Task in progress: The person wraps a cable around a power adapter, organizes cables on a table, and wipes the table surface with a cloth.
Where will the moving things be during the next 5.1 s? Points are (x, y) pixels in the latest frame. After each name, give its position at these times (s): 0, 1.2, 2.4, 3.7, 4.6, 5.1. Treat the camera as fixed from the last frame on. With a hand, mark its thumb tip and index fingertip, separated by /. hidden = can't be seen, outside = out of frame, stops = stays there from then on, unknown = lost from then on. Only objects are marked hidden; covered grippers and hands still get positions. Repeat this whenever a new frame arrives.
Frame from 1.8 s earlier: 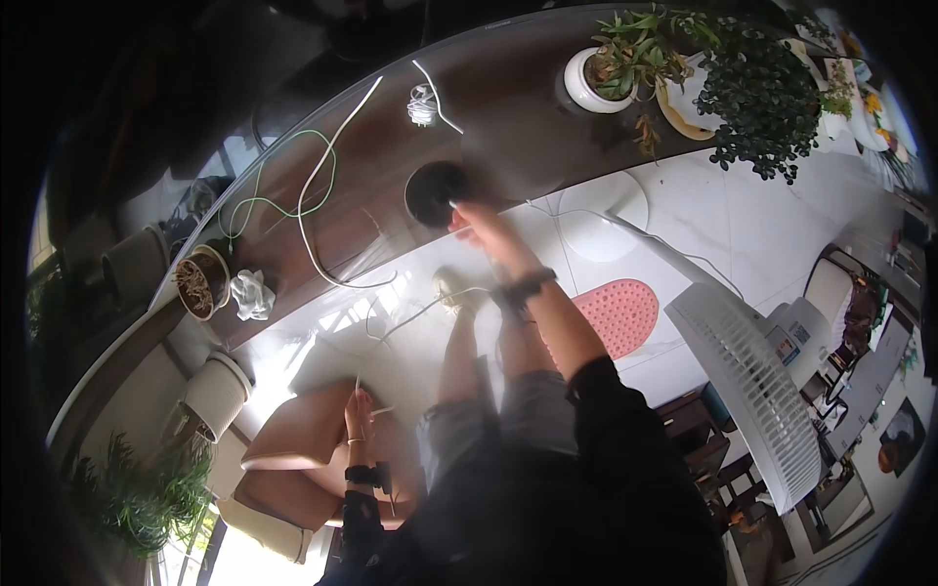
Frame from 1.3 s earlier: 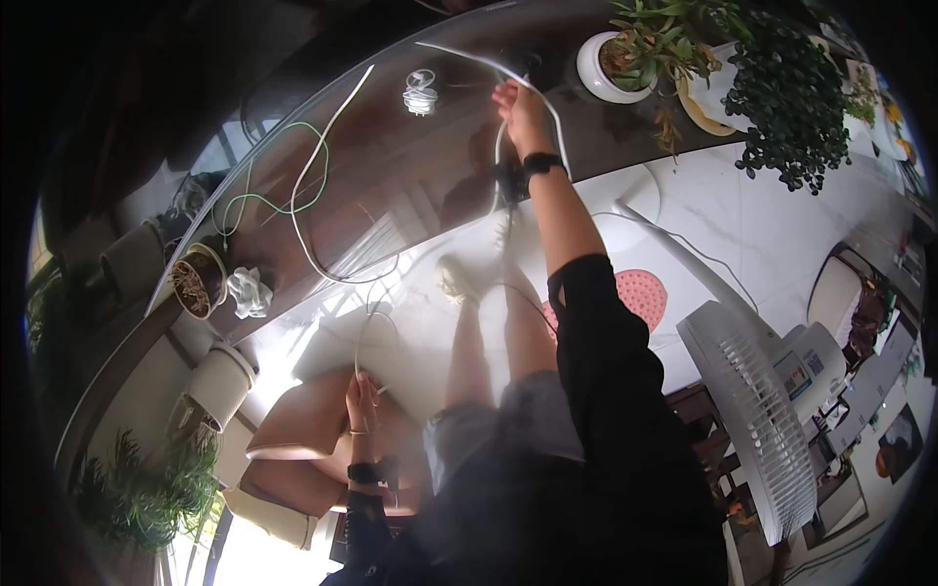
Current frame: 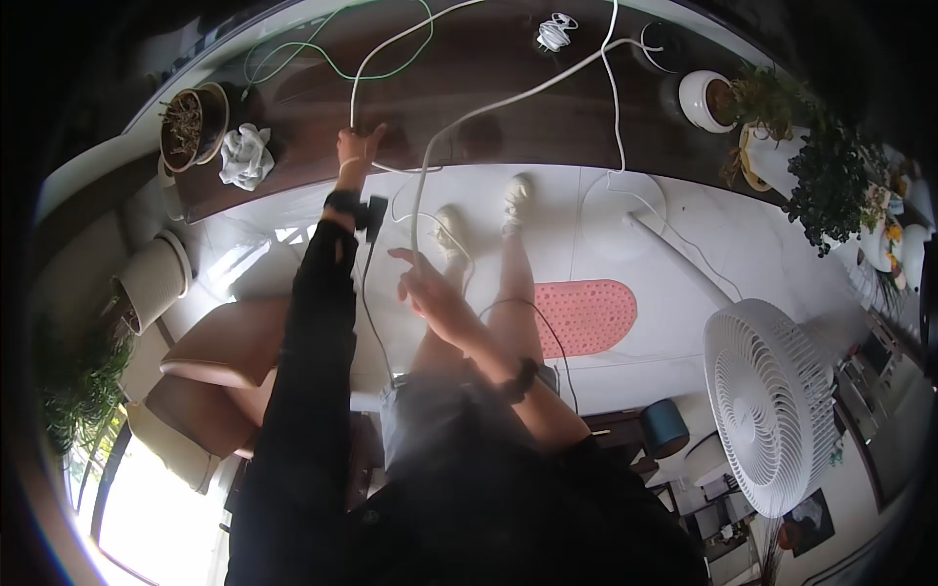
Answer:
thick white power cable: (425, 154) (426, 96) (522, 150) (535, 53) (537, 73) (568, 75)
left hand: (379, 132)/(359, 133) (453, 169)/(459, 172) (443, 90)/(456, 66) (484, 52)/(504, 25) (511, 66)/(521, 38) (507, 67)/(516, 41)
right hand: (406, 275)/(395, 256) (417, 101)/(406, 115) (598, 83)/(586, 85) (600, 78)/(614, 59) (575, 44)/(604, 26) (546, 39)/(554, 16)

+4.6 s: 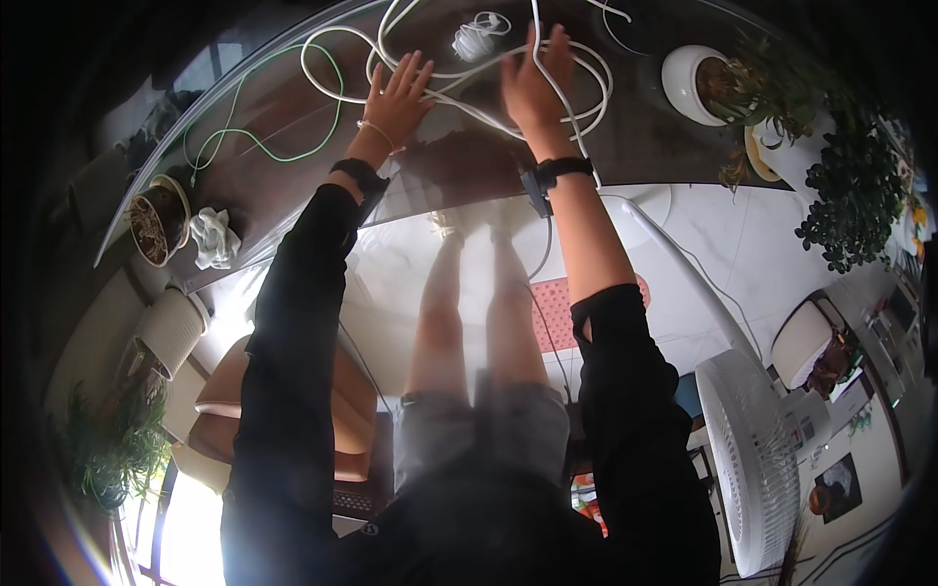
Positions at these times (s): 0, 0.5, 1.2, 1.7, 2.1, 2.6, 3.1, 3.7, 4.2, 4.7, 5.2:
thick white power cable: (466, 100) (508, 89) (479, 100) (453, 74) stops
white adapter with wrapped cable: (475, 38) (455, 48) (637, 112) stops
white cleaning cloth: (214, 237) (214, 237) (214, 237) (214, 237) (211, 237) (285, 196) (337, 200) (340, 197) (331, 126) (295, 159) (268, 186)
left hand: (431, 102)/(433, 64) (428, 103)/(430, 68) (436, 107)/(440, 65) (392, 178)/(377, 136) (240, 248)/(212, 247) (299, 208)/(284, 203) (366, 228)/(352, 211) (358, 204)/(318, 180) (344, 143)/(322, 115) (288, 177)/(264, 158) (266, 230)/(262, 226)
right hand: (498, 58)/(530, 24) (452, 68)/(449, 37) (629, 128)/(643, 92) (631, 153)/(673, 119) (495, 256)/(511, 230) (343, 254)/(358, 231) (365, 226)/(360, 202) (379, 221)/(373, 197) (336, 176)/(339, 153) (297, 198)/(302, 175) (267, 211)/(264, 191)

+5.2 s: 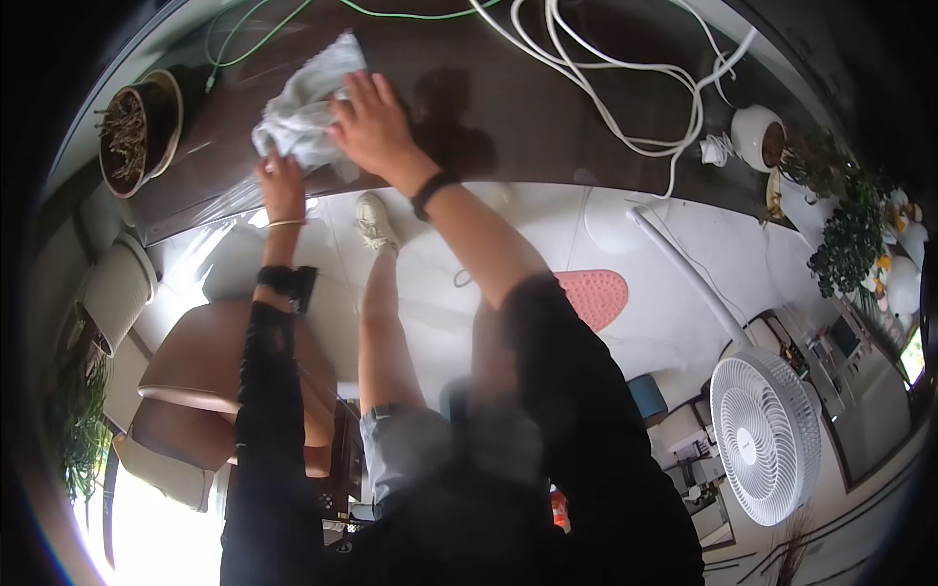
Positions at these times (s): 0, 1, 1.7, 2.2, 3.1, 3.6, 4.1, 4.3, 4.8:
white cleaning cloth: (311, 105) (287, 112) (255, 134) (180, 211) (97, 161) (108, 217) (94, 150) (99, 180) (175, 191)
left hand: (299, 160)/(294, 154) (293, 181)/(278, 170) (280, 187)/(273, 167) (208, 246)/(200, 231) (106, 186)/(100, 176) (123, 243)/(116, 223) (98, 175)/(95, 160) (114, 214)/(111, 199) (212, 233)/(205, 220)
right hand: (336, 126)/(341, 98) (287, 146)/(284, 105) (273, 161)/(250, 139) (193, 229)/(182, 195) (100, 170)/(95, 147) (116, 223)/(106, 198) (100, 154)/(97, 132) (102, 193)/(95, 171) (183, 205)/(165, 186)

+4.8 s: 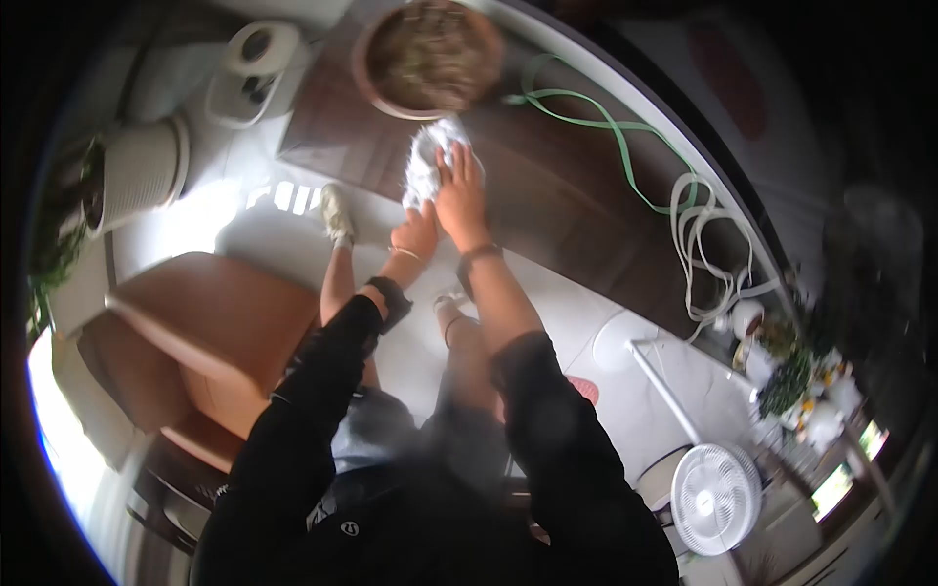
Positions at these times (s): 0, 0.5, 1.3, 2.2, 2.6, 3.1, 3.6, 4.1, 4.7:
thick white power cable: (708, 252) (708, 252) (708, 252) (711, 278) (713, 281) (719, 284) (727, 280) (728, 271) (709, 266)
white cleaning cloth: (437, 161) (655, 280) (720, 317) (705, 329) (711, 327) (729, 294) (713, 257) (695, 296) (687, 313)
left hand: (427, 224)/(425, 207) (611, 302)/(621, 288) (699, 328)/(702, 319) (706, 294)/(718, 292) (711, 292)/(733, 282) (728, 286)/(734, 286) (734, 277)/(741, 278) (727, 274)/(733, 274) (709, 274)/(726, 263)
right hand: (441, 183)/(443, 150) (651, 296)/(668, 279) (713, 327)/(725, 323) (699, 332)/(708, 324) (698, 329)/(716, 326) (721, 289)/(732, 283) (704, 261)/(711, 251) (686, 296)/(694, 288) (674, 304)/(691, 300)

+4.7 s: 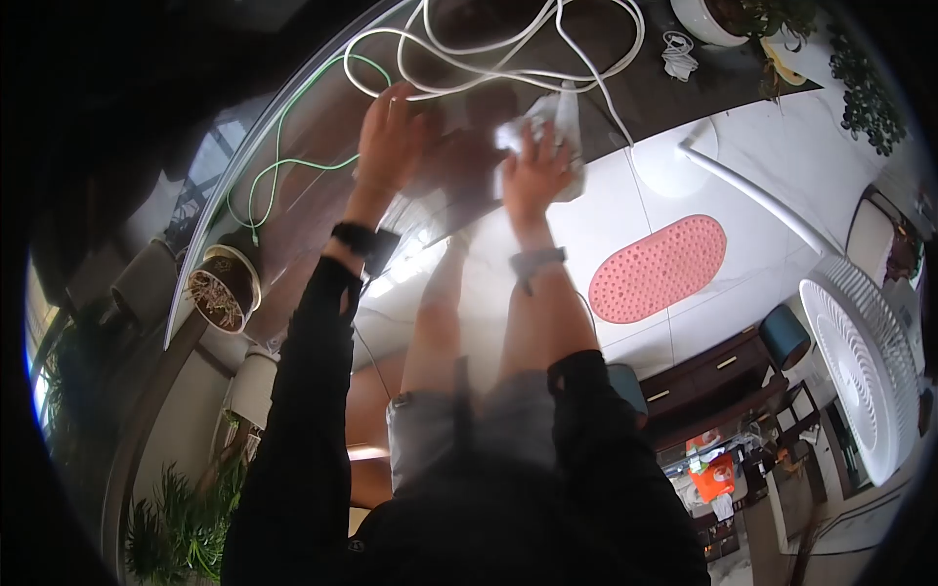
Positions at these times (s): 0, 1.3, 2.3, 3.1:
white cleaning cloth: (542, 144) (350, 254) (304, 464) (307, 558)
left hand: (424, 122)/(409, 85) (353, 339)/(355, 334) (321, 475)/(307, 448) (302, 523)/(305, 513)
right hand: (506, 160)/(516, 129) (340, 267)/(331, 256) (304, 476)/(299, 461) outside/(304, 583)

